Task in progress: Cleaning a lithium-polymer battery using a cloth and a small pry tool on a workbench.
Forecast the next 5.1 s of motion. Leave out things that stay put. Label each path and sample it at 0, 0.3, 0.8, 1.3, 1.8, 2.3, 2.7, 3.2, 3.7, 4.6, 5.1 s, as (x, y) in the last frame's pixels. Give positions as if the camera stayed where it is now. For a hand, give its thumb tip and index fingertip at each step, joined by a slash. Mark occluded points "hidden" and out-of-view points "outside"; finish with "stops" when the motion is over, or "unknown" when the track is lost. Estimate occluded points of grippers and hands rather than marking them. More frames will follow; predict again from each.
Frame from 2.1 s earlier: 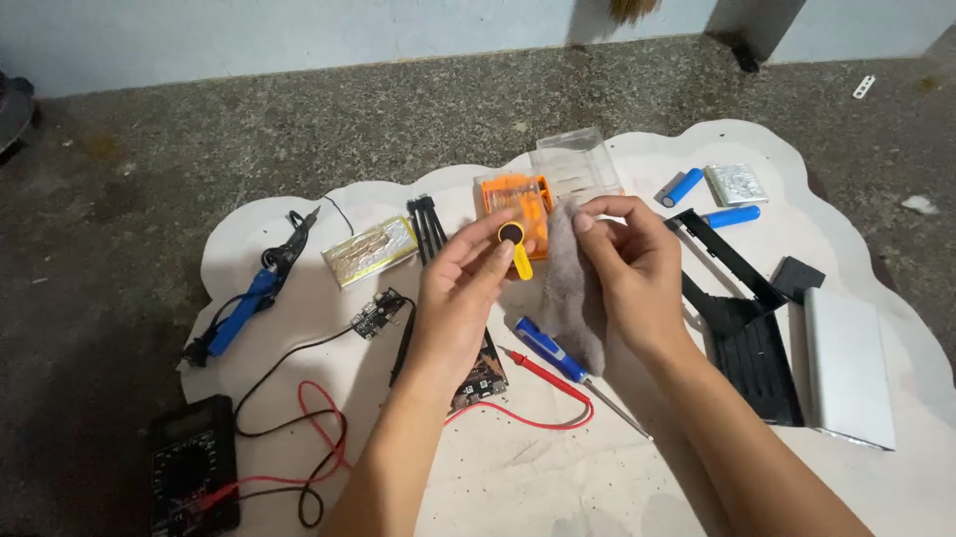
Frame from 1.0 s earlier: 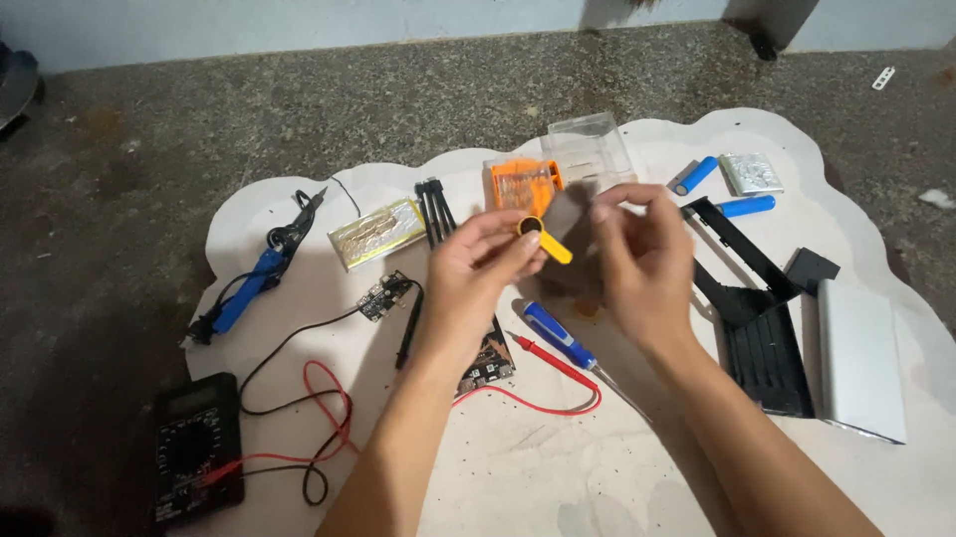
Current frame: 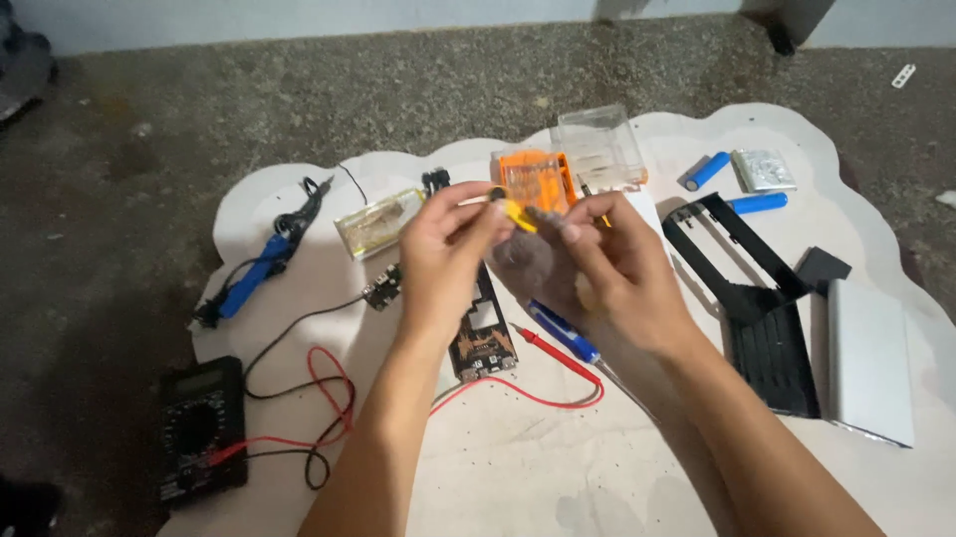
gray cloth: (538, 263) (576, 233) (609, 242) (626, 242) (573, 266) (586, 261) (564, 241) (589, 214) (544, 245) (556, 259) (735, 174)
yellow plastic piece with round black end: (514, 212) (503, 205) (545, 232) (554, 224) (547, 227) (532, 227) (543, 229) (560, 242) hidden hidden (496, 202)
left hand: (497, 209)/(486, 185) (489, 208)/(476, 185) (527, 228)/(519, 215) (538, 222)/(535, 215) (529, 215)/(545, 234) (507, 210)/(538, 235) (528, 217)/(547, 243) (545, 238)/(555, 248) (528, 230)/(544, 236) (533, 245)/(546, 250) (476, 206)/(486, 193)
right hand: (566, 235)/(562, 221) (620, 200)/(615, 190) (630, 194)/(626, 193) (574, 227)/(571, 221) (584, 218)/(580, 199) (580, 228)/(587, 212) (587, 217)/(573, 196) (600, 228)/(599, 172) (578, 246)/(568, 224) (563, 261)/(560, 232) (748, 187)/(756, 154)

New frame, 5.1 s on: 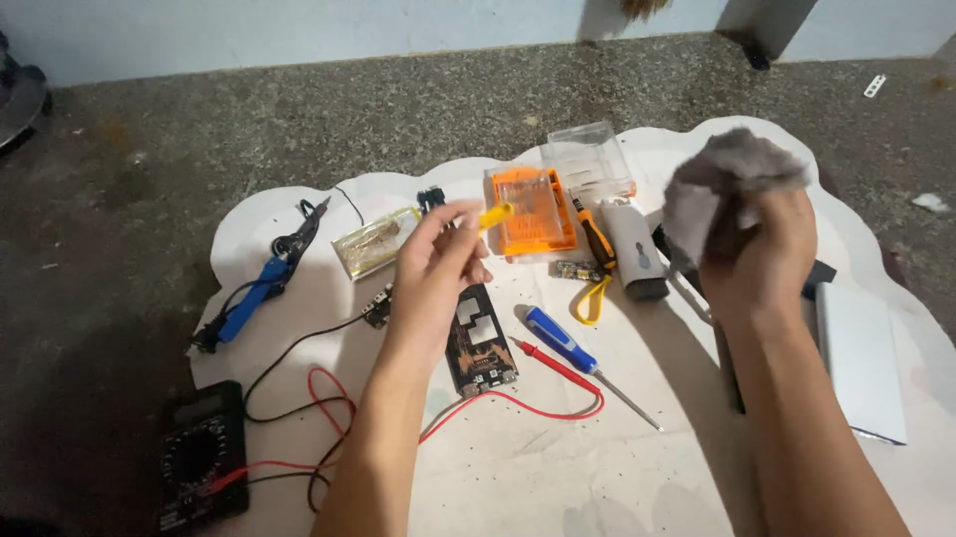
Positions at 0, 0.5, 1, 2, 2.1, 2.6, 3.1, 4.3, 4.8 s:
gray cloth: (720, 182) (692, 318) (632, 297) (594, 277) (582, 262) (557, 239) (586, 249) (656, 223) (574, 243)
yellow plastic piece with round black end: (491, 218) (519, 247) (543, 277) (549, 296) stops
yellow plastic loop strip: (590, 303) (590, 303) (592, 303) (529, 241) (528, 239) (548, 248) (569, 257) (565, 243) (557, 252)
left hand: (473, 223)/(481, 209) (502, 245)/(511, 227) (532, 289)/(532, 269) (522, 236)/(540, 234) (525, 242)/(535, 231) (550, 263)/(554, 248) (572, 278)/(572, 253) (554, 255)/(554, 248) (558, 264)/(556, 252)
right hand: (733, 194)/(739, 162) (644, 277)/(617, 279) (611, 305)/(596, 285) (589, 233)/(581, 237) (605, 220)/(602, 210) (558, 257)/(557, 227) (576, 230)/(582, 212) (673, 192)/(677, 181) (571, 262)/(582, 237)

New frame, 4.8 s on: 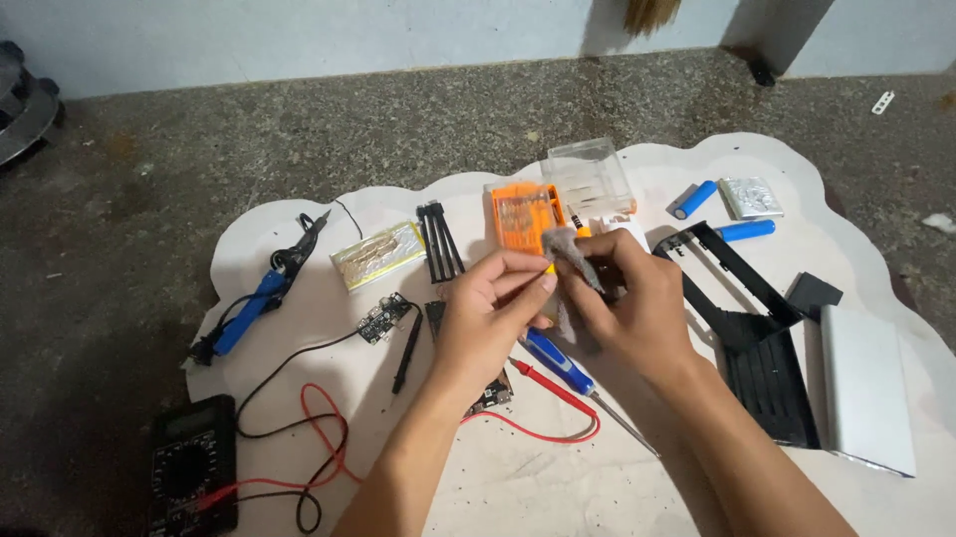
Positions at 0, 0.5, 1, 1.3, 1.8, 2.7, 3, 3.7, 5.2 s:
gray cloth: (569, 260) (617, 235) (605, 253) (608, 251) (588, 265) (573, 267) (570, 268) (558, 276) (587, 261)
yellow plastic loop strip: (548, 270) (545, 263) (540, 263) (547, 257) (531, 262) hidden hidden (515, 238) (542, 261)
left hand: (552, 280)/(551, 268) (540, 268)/(542, 250) (538, 270)/(543, 248) (520, 262)/(516, 238) (511, 261)/(506, 235) (543, 274)/(546, 258) (534, 272)/(519, 267) (511, 247)/(503, 240) (545, 262)/(541, 247)
right hand: (565, 278)/(577, 254) (616, 236)/(602, 217) (570, 279)/(576, 266) (569, 272)/(574, 261) (556, 283)/(557, 265) (554, 279)/(546, 256) (542, 279)/(539, 259) (540, 281)/(537, 262) (568, 254)/(570, 238)

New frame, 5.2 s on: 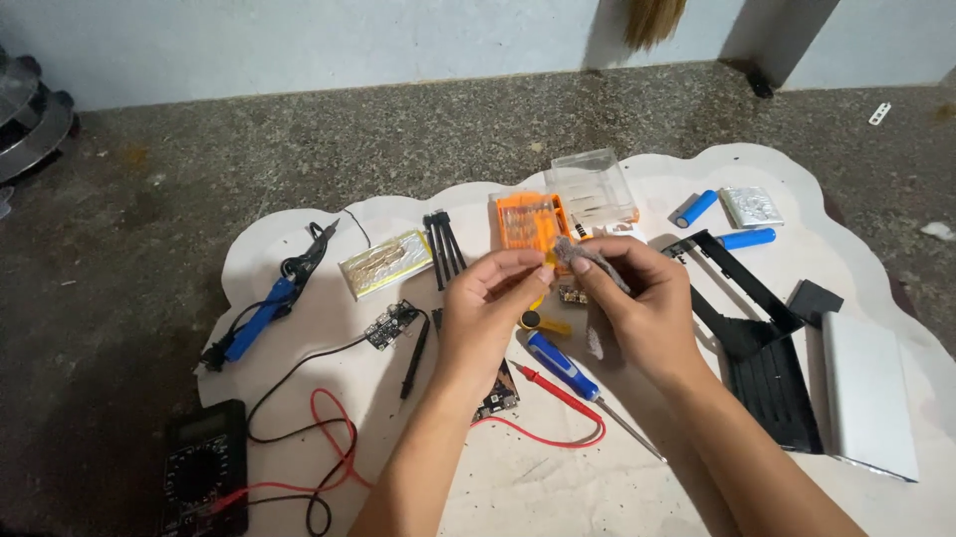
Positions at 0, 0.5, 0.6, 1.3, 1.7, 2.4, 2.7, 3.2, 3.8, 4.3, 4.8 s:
gray cloth: (592, 272) (583, 274) (579, 271) (607, 273) (615, 276) (577, 241) (568, 250) (582, 256) (606, 251) (625, 261) (579, 231)
yellow plastic loop strip: (547, 272) (547, 283) (548, 286) (537, 264) (551, 257) (551, 256) (549, 268) (546, 285) (587, 273) (612, 280) (563, 263)
left hand: (550, 272)/(546, 258) (539, 265)/(542, 246) (540, 266)/(542, 244) (522, 264)/(519, 242) (538, 273)/(526, 256) (550, 277)/(542, 251) (563, 283)/(559, 257) (565, 286)/(558, 231) (590, 286)/(579, 246) (594, 295)/(586, 262) (561, 278)/(552, 260)
right hand: (572, 265)/(574, 249) (566, 273)/(560, 252) (562, 273)/(554, 253) (629, 225)/(613, 232) (630, 226)/(635, 236) (580, 270)/(580, 272) (575, 276)/(563, 267) (566, 276)/(572, 255) (599, 242)/(605, 250) (649, 212)/(643, 228) (587, 259)/(581, 256)

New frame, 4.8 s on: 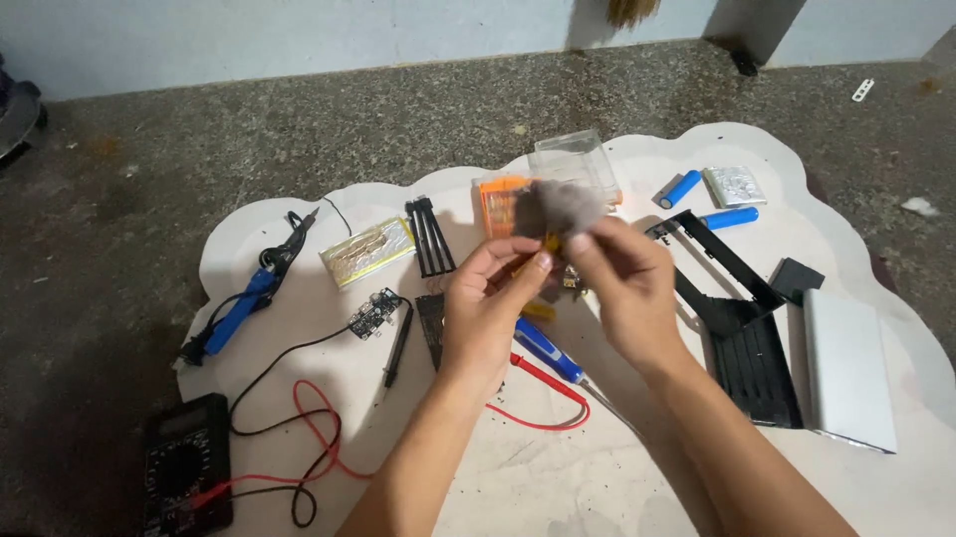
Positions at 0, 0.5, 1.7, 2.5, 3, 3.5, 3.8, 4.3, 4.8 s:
gray cloth: (563, 213) (573, 234) (548, 265) (584, 250) (601, 233) (612, 262) (614, 269) (591, 271) (590, 272)
yellow plastic loop strip: (548, 246) (578, 255) hidden (569, 279) (547, 244) (541, 239) (552, 242) stops
left hand: (546, 262)/(537, 244) (579, 271)/(568, 258) (544, 260)/(542, 217) (578, 280)/(594, 237) (551, 256)/(549, 229) (541, 251)/(538, 233) (544, 253)/(547, 237) stops
right hand: (571, 242)/(566, 239) (598, 214)/(586, 209) (543, 235)/(547, 205) (598, 216)/(588, 217) (649, 194)/(630, 197) (627, 217)/(601, 208) (557, 251)/(558, 228) stops

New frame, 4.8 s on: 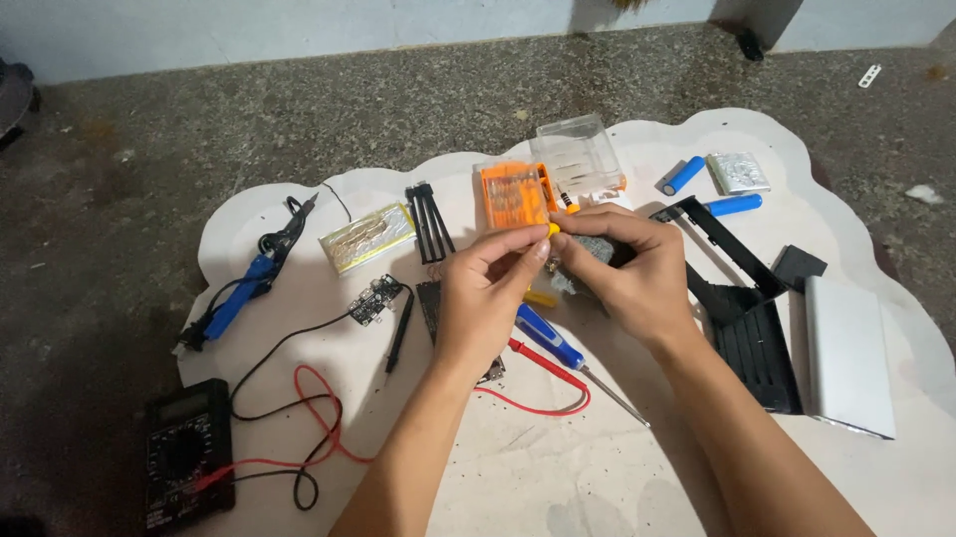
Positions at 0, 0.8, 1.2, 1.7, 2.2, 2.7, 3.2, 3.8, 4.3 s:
yellow plastic loop strip: (551, 230) (555, 233) (554, 231) (552, 233) (555, 235) (556, 236) (555, 236) (551, 237) (523, 243)
left hand: (545, 247)/(550, 228) (550, 249)/(553, 230) (549, 247)/(554, 230) (548, 248)/(551, 228) (551, 249)/(556, 230) (554, 252)/(555, 232) (553, 252)/(555, 232) (548, 251)/(548, 234) (521, 236)/(532, 219)
right hand: (551, 243)/(553, 218) (561, 237)/(559, 218) (554, 242)/(558, 218) (554, 243)/(557, 220) (559, 242)/(558, 222) (558, 241)/(560, 223) (559, 242)/(559, 224) (558, 244)/(554, 221) (598, 215)/(603, 176)

